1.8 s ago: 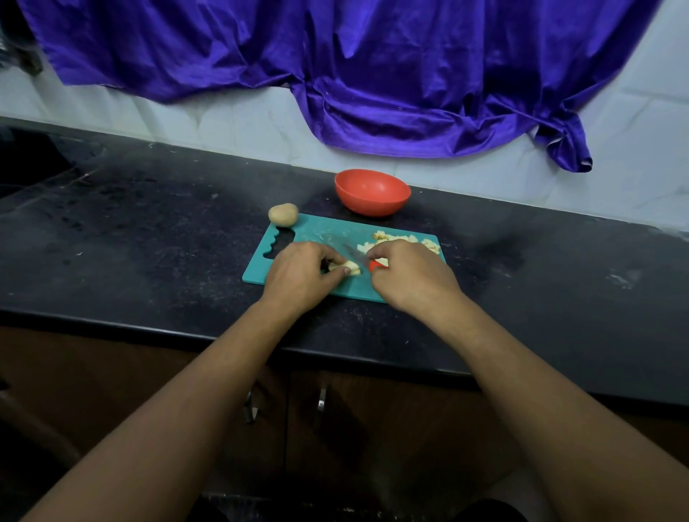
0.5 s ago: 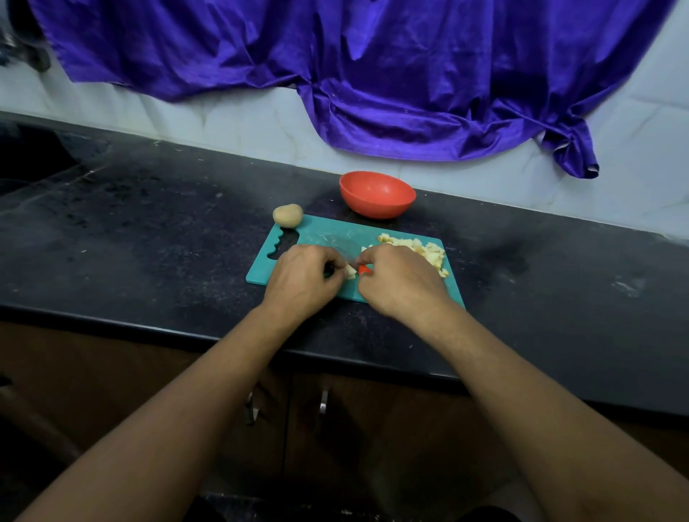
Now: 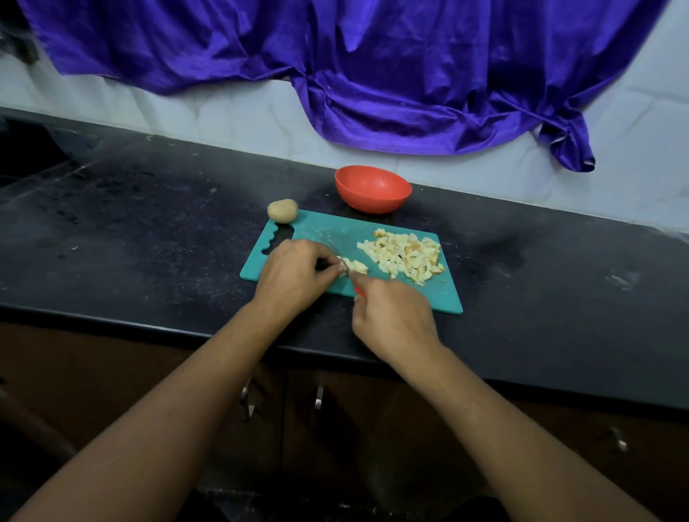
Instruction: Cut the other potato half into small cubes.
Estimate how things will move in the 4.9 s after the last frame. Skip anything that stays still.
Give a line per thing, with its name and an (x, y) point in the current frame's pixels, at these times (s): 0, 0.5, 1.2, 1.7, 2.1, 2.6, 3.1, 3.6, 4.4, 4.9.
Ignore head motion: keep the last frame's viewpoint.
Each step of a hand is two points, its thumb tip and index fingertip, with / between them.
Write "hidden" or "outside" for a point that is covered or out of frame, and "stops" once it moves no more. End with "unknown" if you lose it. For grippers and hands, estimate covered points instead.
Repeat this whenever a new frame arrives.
red-handled knife: (353, 282) (348, 265) (346, 283) (376, 258) (383, 257) (389, 258) (383, 260) (368, 260) (346, 263) (350, 267)
bunch of potato slices: (351, 266) (341, 267) (349, 265) (349, 267) (356, 269) (345, 268) (333, 266) (332, 264) stops
left hand: (341, 264)/(338, 260) (336, 265)/(337, 264) (334, 265)/(335, 263) (323, 260)/(337, 249) (331, 272)/(367, 256) (340, 276)/(362, 270) (344, 274)/(348, 258) (337, 272)/(336, 250) (332, 270)/(334, 253) (333, 269)/(331, 253)
right hand: (356, 290)/(348, 260) (360, 269)/(346, 258) (348, 288)/(339, 262) (381, 273)/(378, 246) (386, 271)/(385, 244) (392, 270)/(393, 244) (386, 272)/(385, 248) (372, 267)/(367, 247) (349, 268)/(341, 249) (343, 290)/(336, 267)

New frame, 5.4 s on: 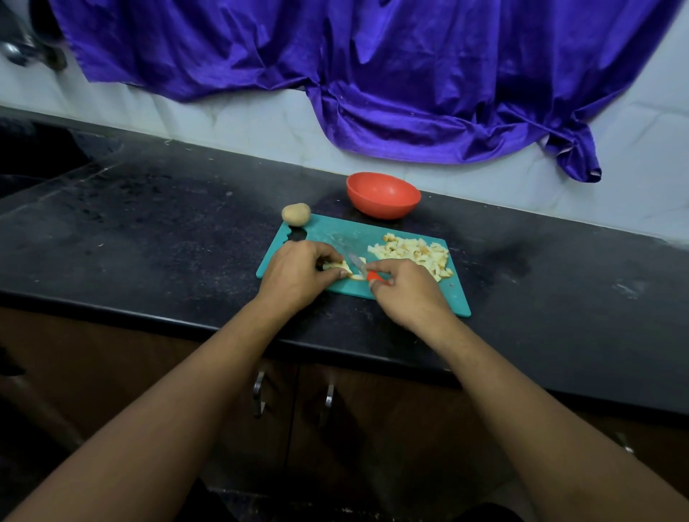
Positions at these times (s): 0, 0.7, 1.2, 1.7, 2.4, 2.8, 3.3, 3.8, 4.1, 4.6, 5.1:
red-handled knife: (366, 272) (366, 272) (366, 273) (344, 268) (358, 272) (345, 270) (349, 283) (392, 258) (397, 255) (397, 255) (387, 261)
bunch of potato slices: (342, 268) (342, 264) (339, 269) (334, 269) (344, 267) (342, 269) (360, 267) (360, 267) (370, 274) (369, 273) (365, 271)
left hand: (345, 270)/(342, 256) (337, 267)/(339, 259) (340, 273)/(334, 249) (337, 271)/(330, 262) (329, 267)/(331, 254) (322, 270)/(324, 269) (323, 267)/(322, 270) (326, 260)/(333, 251) (373, 257)/(365, 251) (371, 260)/(368, 252) (351, 273)/(351, 268)
right hand: (370, 274)/(364, 259) (351, 284)/(343, 260) (371, 273)/(363, 261) (348, 274)/(340, 258) (363, 274)/(353, 261) (351, 277)/(342, 254) (354, 289)/(346, 260) (396, 270)/(394, 245) (401, 269)/(400, 246) (401, 269)/(400, 244) (392, 274)/(391, 249)

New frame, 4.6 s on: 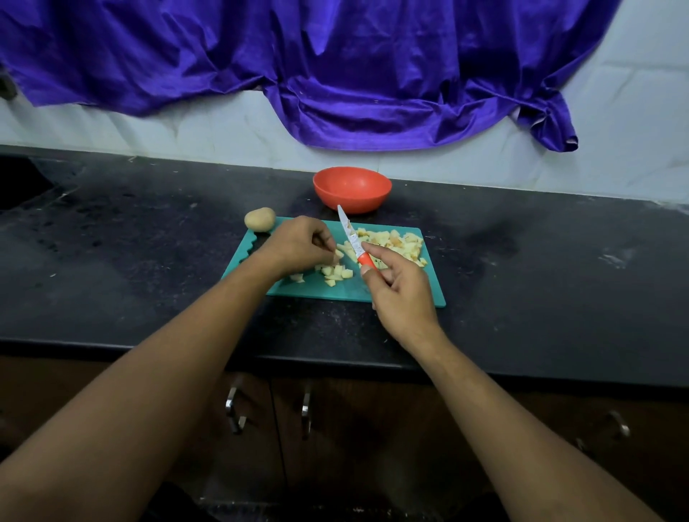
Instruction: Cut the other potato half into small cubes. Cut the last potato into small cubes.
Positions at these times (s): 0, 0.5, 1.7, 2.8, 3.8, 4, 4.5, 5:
red-handled knife: (361, 252) (349, 260) (333, 281) (361, 256) (340, 250) (341, 251) (349, 246) (335, 252)
bunch of potato slices: (336, 273) (329, 272) (326, 264) (354, 261) hidden hidden hidden hidden
small brown potato: (259, 220) (259, 220) (259, 220) (259, 220) (261, 218) (265, 218) (303, 261) (302, 261)
left hand: (337, 260)/(333, 251) (315, 276)/(315, 270) (308, 273)/(305, 274) (273, 260)/(286, 255) (271, 234)/(259, 207) (268, 230)/(264, 211) (300, 282)/(303, 249) (311, 271)/(294, 249)
right hand: (365, 266)/(363, 240) (356, 273)/(353, 246) (336, 284)/(329, 263) (369, 257)/(359, 240) (348, 259)/(343, 236) (348, 259)/(345, 236) (357, 260)/(353, 241) (341, 255)/(341, 256)

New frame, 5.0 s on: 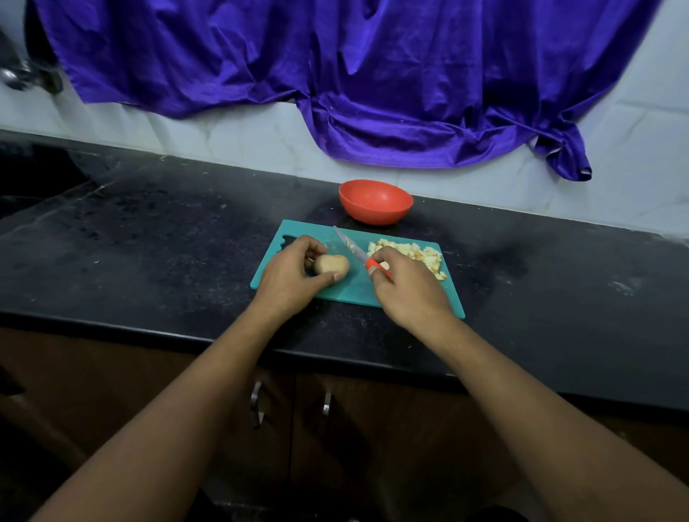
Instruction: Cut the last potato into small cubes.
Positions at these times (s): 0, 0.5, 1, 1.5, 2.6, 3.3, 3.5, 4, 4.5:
red-handled knife: (366, 259) (344, 260) (347, 277) (349, 291) (384, 261) (390, 260) (391, 260) (389, 262) (367, 273)
potato half: hidden hidden hidden (351, 270) (351, 270) (351, 241) (345, 245) stops
left hand: (340, 276)/(325, 255) (334, 276)/(325, 256) (326, 275)/(324, 252) (334, 277)/(324, 253) (323, 264)/(332, 242) (366, 250)/(354, 231) (360, 253)/(344, 238) (341, 281)/(344, 255) (346, 278)/(338, 267)
right hand: (372, 263)/(370, 264) (353, 268)/(363, 273) (340, 287)/(341, 280) (351, 309)/(356, 301) (384, 272)/(380, 287) (389, 270)/(384, 286) (389, 270)/(385, 286) (388, 270)/(382, 279) (373, 276)/(362, 253)

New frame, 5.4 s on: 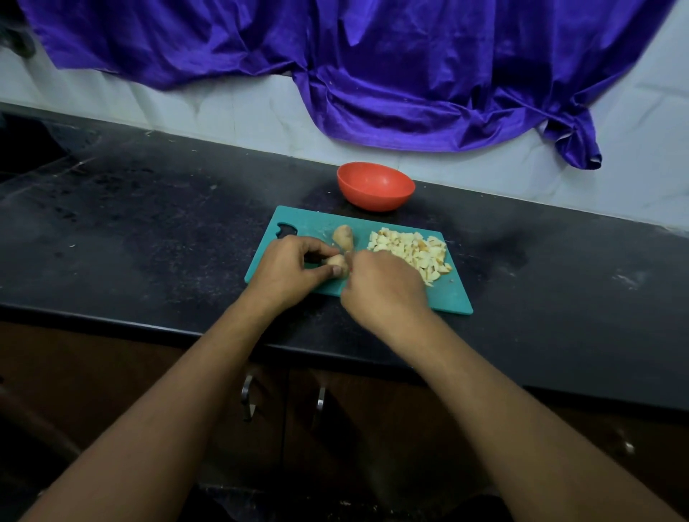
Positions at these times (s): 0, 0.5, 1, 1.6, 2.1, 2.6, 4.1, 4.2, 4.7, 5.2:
red-handled knife: (348, 264) (349, 275) (364, 287) (356, 264) (339, 270) (364, 263) (348, 264) (344, 265) (348, 264) (352, 263)
right hand: (349, 276)/(350, 254) (353, 299)/(349, 254) (367, 290)/(358, 269) (361, 270)/(350, 250) (343, 291)/(341, 260) (373, 267)/(361, 252) (354, 271)/(346, 251) (347, 275)/(342, 244) (329, 294)/(335, 267) (358, 271)/(346, 248)

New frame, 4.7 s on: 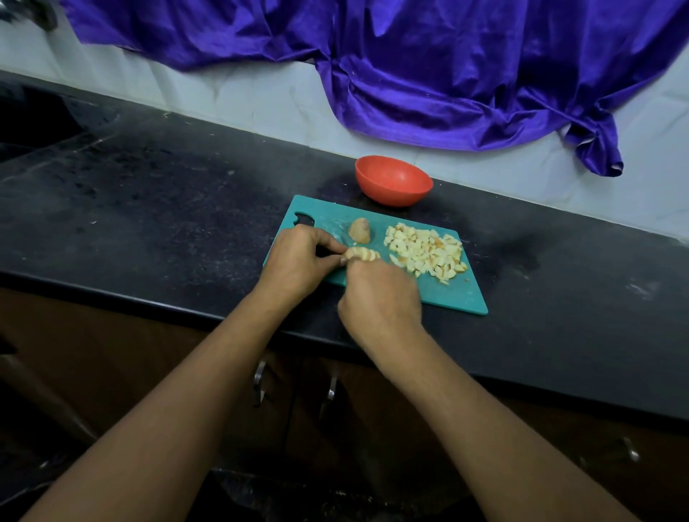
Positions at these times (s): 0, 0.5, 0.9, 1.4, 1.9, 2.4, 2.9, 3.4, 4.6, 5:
red-handled knife: (370, 256) (374, 256) (354, 256) (361, 268) (369, 281) (392, 273) (382, 267) (382, 265) (370, 243) (391, 253)
potato half: (360, 229) (360, 229) (360, 229) (360, 229) (360, 229) (360, 229) (354, 226) (342, 223) stops
left hand: (344, 257)/(345, 248) (344, 260)/(347, 250) (345, 258)/(344, 252) (342, 257)/(342, 250) (342, 259)/(344, 253) (344, 262)/(350, 241) (349, 275)/(361, 255) (364, 276)/(370, 254) (365, 267)/(355, 246) (368, 264)/(355, 239)
right hand: (348, 285)/(354, 259) (380, 263)/(368, 240) (361, 277)/(354, 254) (352, 287)/(353, 256) (373, 287)/(366, 258) (394, 278)/(390, 253) (387, 271)/(375, 247) (387, 267)/(377, 243) (375, 255)/(371, 247) (399, 259)/(392, 240)

